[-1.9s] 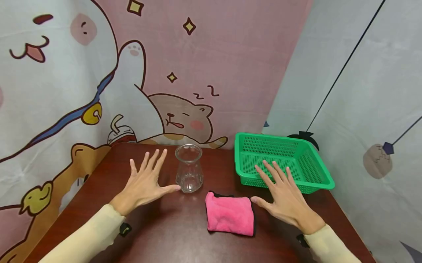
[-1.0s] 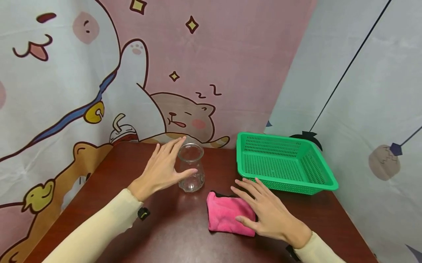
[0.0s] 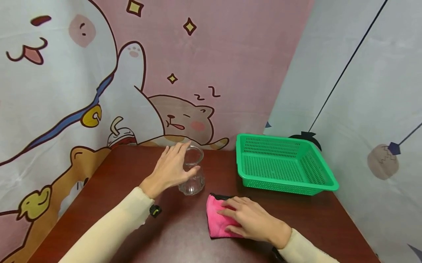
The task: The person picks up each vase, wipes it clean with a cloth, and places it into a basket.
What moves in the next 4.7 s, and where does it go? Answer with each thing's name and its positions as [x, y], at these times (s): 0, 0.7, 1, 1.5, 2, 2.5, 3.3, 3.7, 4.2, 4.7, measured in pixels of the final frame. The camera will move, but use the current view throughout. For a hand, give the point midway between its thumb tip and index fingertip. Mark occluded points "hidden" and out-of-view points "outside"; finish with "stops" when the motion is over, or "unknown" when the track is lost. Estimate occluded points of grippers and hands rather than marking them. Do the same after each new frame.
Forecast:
pink cloth: [228, 218] [226, 216] [225, 216] [224, 214] [222, 200] [218, 181] [205, 173] [205, 177] [207, 183] [209, 188]
right hand: [226, 221] [224, 219] [226, 217] [226, 212] [223, 193] [221, 173] [207, 163] [206, 167] [209, 173] [211, 180]

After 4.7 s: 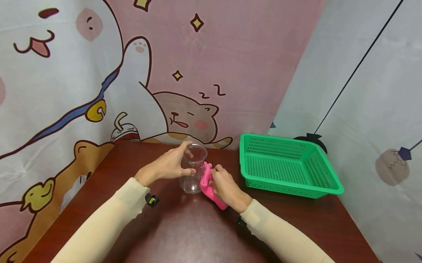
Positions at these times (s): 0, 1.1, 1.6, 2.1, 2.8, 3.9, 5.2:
pink cloth: [212, 187] [214, 190] [213, 190] [213, 189] [211, 185] [210, 174] [208, 171]
right hand: [214, 179] [216, 187] [217, 187] [214, 185] [212, 178] [213, 161] [212, 158]

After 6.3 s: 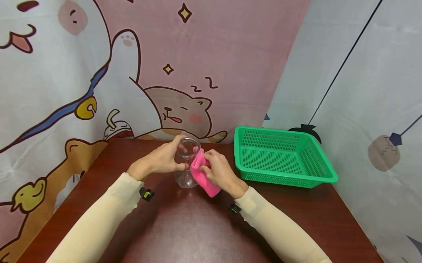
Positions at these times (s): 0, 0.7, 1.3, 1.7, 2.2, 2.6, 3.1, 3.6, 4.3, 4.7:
pink cloth: [204, 174] [207, 180] [208, 184] [209, 184] [209, 184] [208, 183] [206, 177] [204, 169] [204, 160] [203, 162]
right hand: [203, 163] [207, 174] [211, 180] [211, 181] [211, 180] [209, 178] [205, 166] [205, 157] [207, 147] [206, 151]

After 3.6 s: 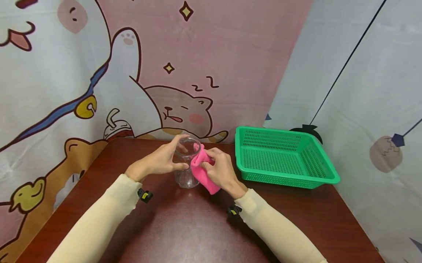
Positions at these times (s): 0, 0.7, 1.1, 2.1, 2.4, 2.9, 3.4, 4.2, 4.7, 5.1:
pink cloth: [204, 169] [205, 160] [204, 162] [205, 172] [207, 178] [209, 183] [210, 183] [209, 181] [207, 177] [206, 170]
right hand: [206, 157] [209, 147] [208, 151] [205, 163] [208, 171] [212, 179] [212, 180] [211, 177] [207, 167] [207, 159]

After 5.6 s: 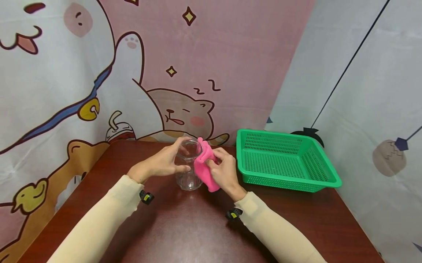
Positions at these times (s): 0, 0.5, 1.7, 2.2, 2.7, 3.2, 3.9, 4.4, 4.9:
pink cloth: [206, 164] [206, 162] [206, 173] [208, 178] [210, 182] [211, 185] [212, 184] [213, 184] [210, 178]
right hand: [210, 157] [209, 153] [206, 166] [208, 172] [211, 178] [214, 183] [214, 181] [211, 180] [209, 171]

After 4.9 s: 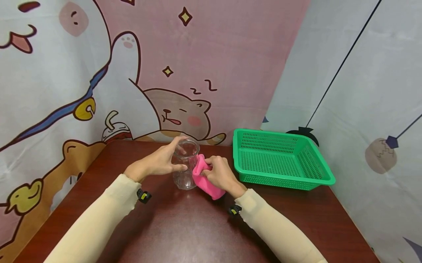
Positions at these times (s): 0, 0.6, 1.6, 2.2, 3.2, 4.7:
pink cloth: [207, 178] [204, 168] [208, 158] [214, 158] [214, 162] [207, 174]
right hand: [206, 170] [204, 156] [212, 149] [219, 149] [219, 153] [204, 165]

